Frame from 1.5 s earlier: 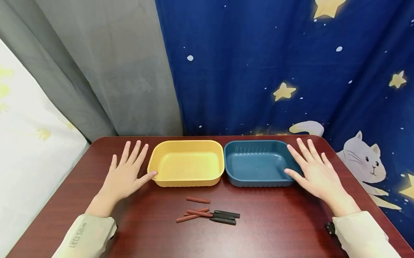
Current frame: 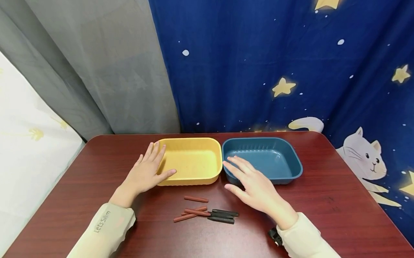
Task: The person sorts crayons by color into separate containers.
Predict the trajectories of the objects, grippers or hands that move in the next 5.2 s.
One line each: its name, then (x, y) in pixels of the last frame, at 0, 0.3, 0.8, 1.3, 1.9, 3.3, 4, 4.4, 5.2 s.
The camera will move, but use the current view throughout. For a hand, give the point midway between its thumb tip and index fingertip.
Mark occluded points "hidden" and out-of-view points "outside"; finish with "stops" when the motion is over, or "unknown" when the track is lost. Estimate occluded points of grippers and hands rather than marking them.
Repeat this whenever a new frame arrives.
reddish-brown crayon: (197, 213) (197, 213) (197, 213) (197, 213) (193, 213) (188, 191) (187, 172) (184, 169) (184, 168)
right hand: (220, 175) (206, 184) (191, 202) (187, 214) (191, 216) (183, 193) (181, 174) (178, 171) (178, 170)

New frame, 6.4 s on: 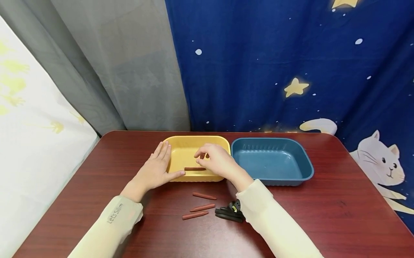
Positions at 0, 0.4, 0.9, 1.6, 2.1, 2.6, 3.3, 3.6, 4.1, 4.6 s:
reddish-brown crayon: (204, 196) (204, 196) (204, 196) (204, 196) (201, 197) (201, 197) (200, 202) (201, 203) (200, 204) (203, 190)
right hand: (192, 161) (195, 170) (195, 188) (197, 197) (198, 199) (199, 200) (199, 202) (201, 203) (198, 204) (200, 189)

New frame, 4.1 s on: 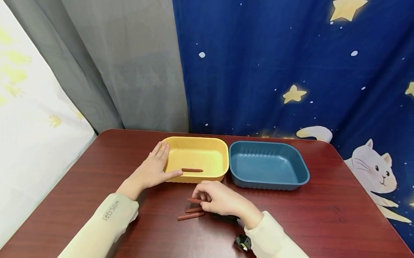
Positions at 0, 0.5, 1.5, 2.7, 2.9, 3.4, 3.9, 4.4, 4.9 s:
reddish-brown crayon: (199, 201) (202, 187) (204, 165) (201, 169) (201, 169) (202, 162) stops
right hand: (195, 204) (198, 188) (200, 166) (198, 170) (198, 169) (196, 168) (196, 180) (190, 204) (194, 211)

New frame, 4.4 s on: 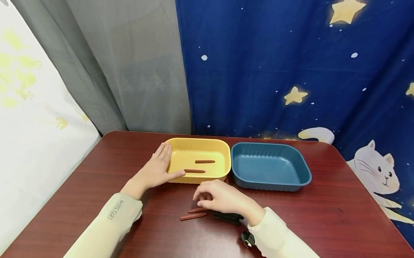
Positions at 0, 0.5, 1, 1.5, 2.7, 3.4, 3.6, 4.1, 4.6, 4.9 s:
reddish-brown crayon: (199, 210) (199, 210) (199, 210) (199, 211) (200, 197) (203, 178) (205, 172) (203, 165) stops
right hand: (193, 203) (196, 210) (196, 212) (197, 213) (198, 198) (200, 180) (202, 175) (199, 167) stops

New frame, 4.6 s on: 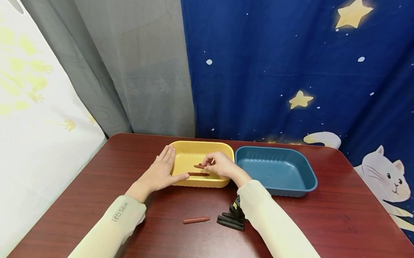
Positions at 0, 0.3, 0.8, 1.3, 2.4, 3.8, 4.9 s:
reddish-brown crayon: (197, 220) (197, 220) (197, 220) (197, 220) (197, 220) (195, 221) (196, 207)
right hand: (200, 170) (201, 169) (200, 169) (200, 169) (200, 195) (193, 223) (193, 210)

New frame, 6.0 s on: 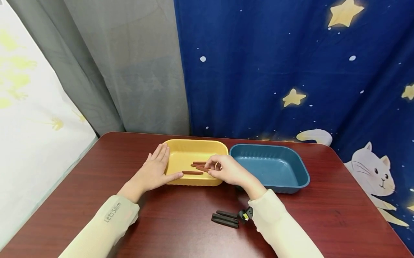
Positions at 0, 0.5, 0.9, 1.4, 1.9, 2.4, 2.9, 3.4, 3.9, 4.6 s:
right hand: (204, 173) (199, 168) (198, 168) (198, 165) (207, 164) (218, 170) (245, 171) (274, 166) (282, 165) (283, 167)

